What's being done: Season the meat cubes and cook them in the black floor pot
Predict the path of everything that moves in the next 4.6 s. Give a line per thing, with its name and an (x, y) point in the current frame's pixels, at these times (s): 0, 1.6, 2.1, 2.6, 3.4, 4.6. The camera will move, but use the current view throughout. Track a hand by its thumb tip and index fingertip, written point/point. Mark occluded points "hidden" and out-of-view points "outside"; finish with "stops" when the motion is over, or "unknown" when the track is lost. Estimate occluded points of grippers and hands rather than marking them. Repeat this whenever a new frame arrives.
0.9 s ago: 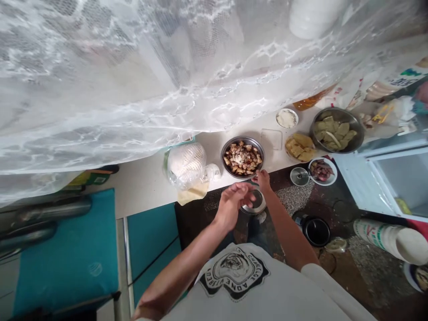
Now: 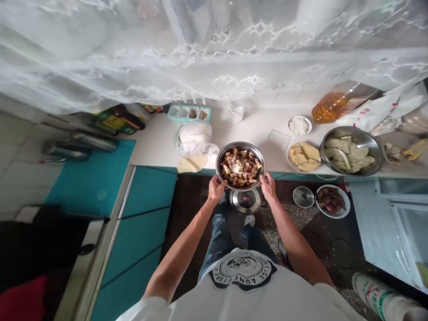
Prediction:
steel bowl of seasoned meat cubes: (240, 167) outside outside outside outside hidden
left hand: (227, 178)/(221, 180) (177, 307)/(172, 311) outside outside outside outside
right hand: (258, 174)/(262, 180) (218, 239)/(225, 240) (177, 277)/(185, 271) outside outside unknown

